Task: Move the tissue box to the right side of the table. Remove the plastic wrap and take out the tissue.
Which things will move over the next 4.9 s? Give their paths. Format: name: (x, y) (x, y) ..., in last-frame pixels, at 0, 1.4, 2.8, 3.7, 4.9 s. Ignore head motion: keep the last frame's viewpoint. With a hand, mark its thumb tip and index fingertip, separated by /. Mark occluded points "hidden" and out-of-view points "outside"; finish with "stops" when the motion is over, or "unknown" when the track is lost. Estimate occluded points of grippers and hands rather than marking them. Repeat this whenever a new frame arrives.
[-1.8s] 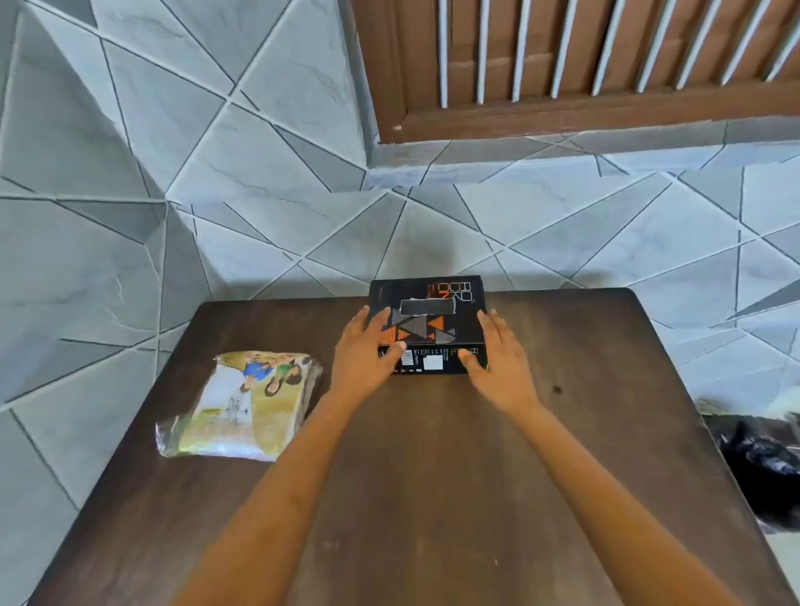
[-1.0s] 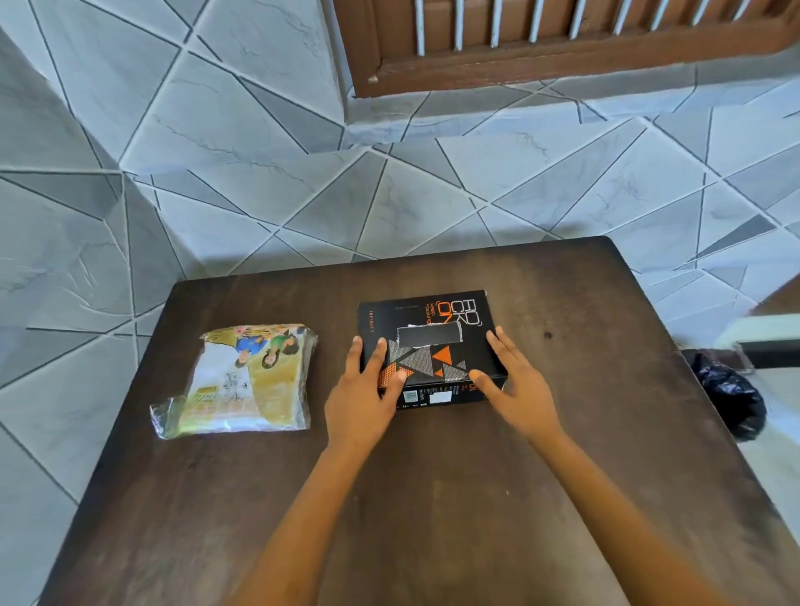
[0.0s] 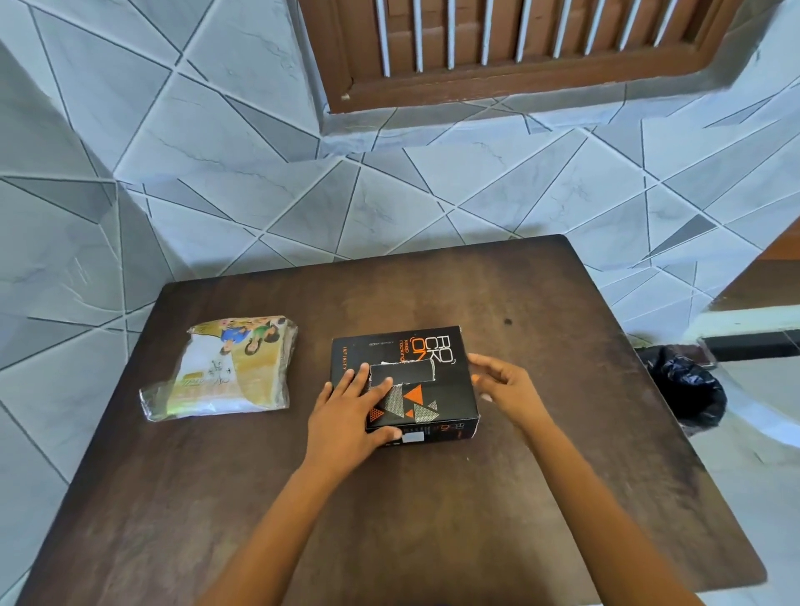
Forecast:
black cardboard tissue box: (404, 382) (405, 379) (404, 359) stops
clear and yellow printed plastic wrap: (229, 367) (229, 367) (237, 365) (266, 500) (410, 510)
stack of white tissues with orange border: (232, 366) (232, 366) (233, 366) (263, 504) (411, 517)
left hand: (402, 423)/(390, 369) (402, 416)/(389, 364) (188, 388)/(168, 352) (229, 536)/(223, 523) (398, 565)/(377, 501)
right hand: (477, 383)/(471, 361) (496, 378)/(513, 359) (252, 387)/(277, 349) (325, 503)/(319, 462) (442, 524)/(436, 492)

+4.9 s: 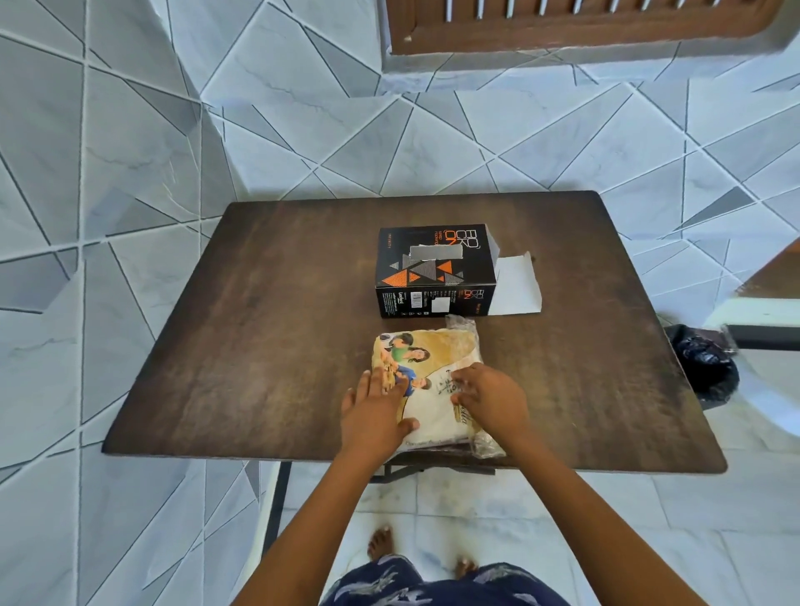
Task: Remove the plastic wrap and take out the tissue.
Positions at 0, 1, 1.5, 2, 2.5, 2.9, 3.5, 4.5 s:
clear and yellow printed plastic wrap: (428, 386) (438, 389) (446, 385) (443, 386) (450, 385) (454, 388) (444, 387) (431, 393)
left hand: (415, 414)/(402, 370) (425, 410)/(425, 367) (441, 408)/(439, 362) (441, 409)/(436, 363) (423, 408)/(415, 362) (394, 380)/(386, 349) (388, 394)/(377, 364) (358, 385)/(359, 387)
right hand: (454, 389)/(452, 369) (514, 368)/(499, 374) (541, 392)/(530, 384) (489, 368)/(506, 350) (527, 364)/(512, 375) (527, 396)/(511, 392) (454, 383)/(463, 382) (454, 382)/(456, 387)

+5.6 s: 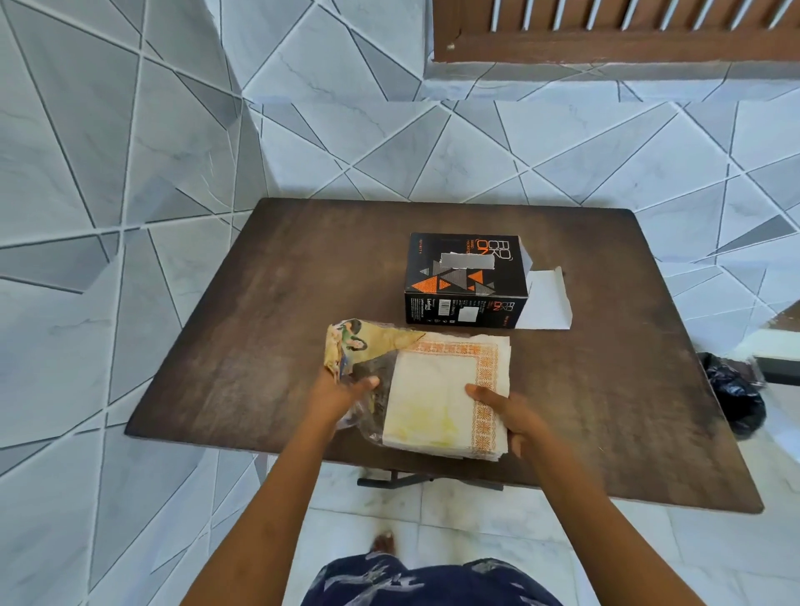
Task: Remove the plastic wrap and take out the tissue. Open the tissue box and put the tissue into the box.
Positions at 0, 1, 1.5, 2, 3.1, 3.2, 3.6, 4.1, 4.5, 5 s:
black cardboard tissue box: (466, 279) (466, 279) (466, 279) (466, 279) (466, 279) (466, 279) (466, 279) (480, 274) (478, 282) (477, 295)
clear and yellow printed plastic wrap: (365, 371) (311, 331) (317, 304) stops
stack of white tissues with orange border: (448, 395) (419, 386) (425, 394) (427, 402) (296, 364) stops
left hand: (376, 377)/(355, 366) (292, 351)/(285, 361) (347, 371)/(341, 368) (401, 382)/(390, 392) (264, 355)/(260, 363) (265, 350)/(255, 348) (386, 292)/(383, 278) (424, 275)/(432, 254) (458, 297)/(434, 267) (465, 340)/(430, 284)
right hand: (465, 393)/(466, 389) (435, 383)/(438, 380) (439, 396)/(443, 392) (442, 407)/(450, 400) (318, 356)/(333, 354) (329, 353)/(339, 352) (461, 295)/(458, 289) (506, 314)/(521, 291) (523, 311)/(542, 277) (532, 325)/(525, 316)

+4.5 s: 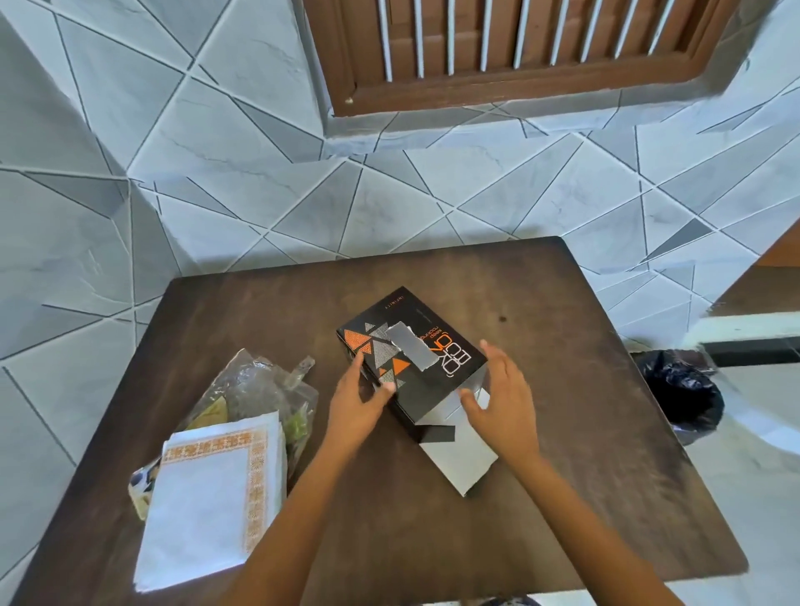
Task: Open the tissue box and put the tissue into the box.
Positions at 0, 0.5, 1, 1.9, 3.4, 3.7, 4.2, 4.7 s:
black cardboard tissue box: (412, 357) (414, 371) (382, 398) (386, 367) (394, 380) stops
stack of white tissues with orange border: (215, 500) (215, 500) (215, 500) (215, 500) (215, 500) (212, 503) (224, 495) (205, 470)
left hand: (392, 382)/(362, 349) (406, 434)/(358, 372) (317, 376)/(320, 355) (332, 343)/(329, 312) (144, 457)/(140, 443) (170, 502)/(168, 497) (185, 491)/(183, 494) (168, 472)/(176, 443)
right hand: (464, 387)/(477, 345) (477, 397)/(469, 386) (428, 343)/(438, 356) (411, 345)/(435, 298) (140, 523)/(160, 437) (234, 503)/(254, 452) (250, 510)/(259, 480) (219, 495)/(255, 457)

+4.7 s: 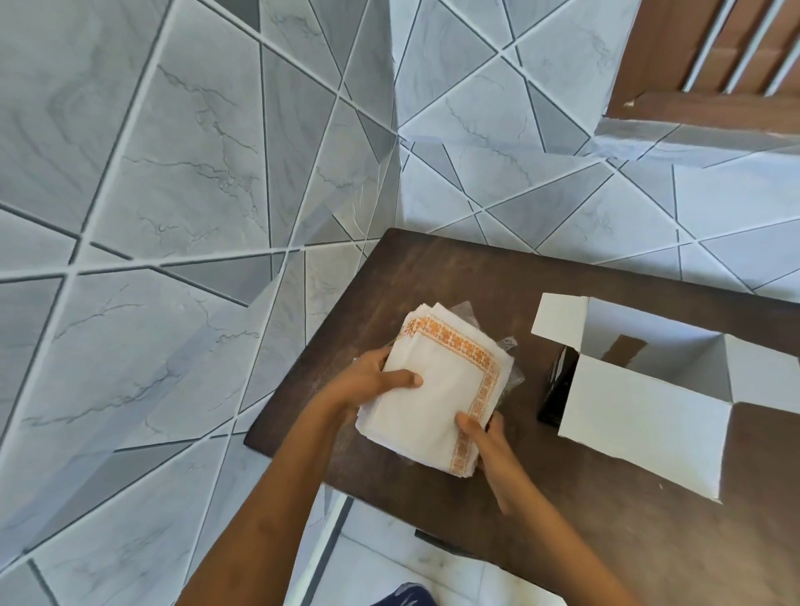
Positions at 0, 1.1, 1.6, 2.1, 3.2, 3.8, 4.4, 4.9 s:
stack of white tissues with orange border: (435, 390) (650, 272) (656, 291) (653, 296) (704, 321) (707, 326) (674, 335) (676, 340)
left hand: (426, 377)/(423, 358) (637, 262)/(633, 202) (667, 281)/(646, 229) (627, 315)/(633, 263) (677, 332)/(680, 274) (671, 374)/(651, 350) (675, 368)/(674, 290) (684, 338)/(703, 283)
right hand: (452, 415)/(468, 399) (749, 288)/(784, 249) (717, 340)/(744, 294) (705, 372)/(726, 333) outside outside (775, 342)/outside (767, 360)/(799, 310)

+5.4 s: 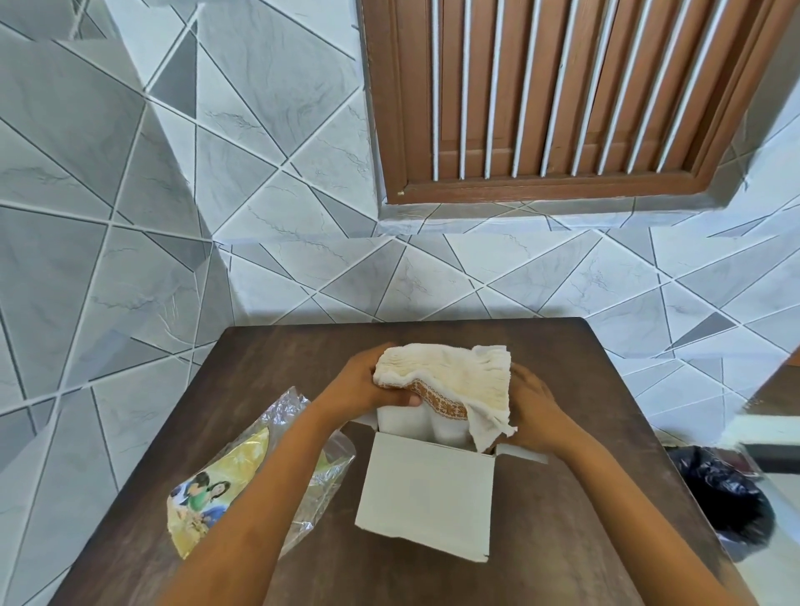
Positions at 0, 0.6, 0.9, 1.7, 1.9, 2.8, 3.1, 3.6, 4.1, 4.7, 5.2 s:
black cardboard tissue box: (434, 450) (434, 450) (434, 450) (434, 450) (434, 450) (434, 450) (434, 450) (434, 450) (423, 432) (419, 427) (404, 426)
stack of white tissues with orange border: (445, 391) (434, 397) (437, 403) (435, 417) (432, 415) (434, 420) (438, 421) (433, 418) (434, 418) (439, 417) (420, 413)
left hand: (417, 404)/(416, 371) (422, 417)/(412, 386) (409, 418)/(419, 366) (415, 419)/(428, 389) (399, 423)/(424, 379) (417, 426)/(440, 403) (411, 422)/(432, 392) (424, 382)/(426, 382) (417, 388)/(418, 377) (401, 380)/(397, 354) (383, 391)/(353, 397)
right hand: (472, 424)/(474, 369) (444, 429)/(463, 336) (461, 429)/(466, 395) (460, 426)/(457, 409) (460, 433)/(456, 401) (448, 429)/(433, 399) (456, 429)/(446, 404) (462, 390)/(457, 394) (461, 408)/(467, 398) (479, 416)/(509, 391) (471, 391)/(473, 385)

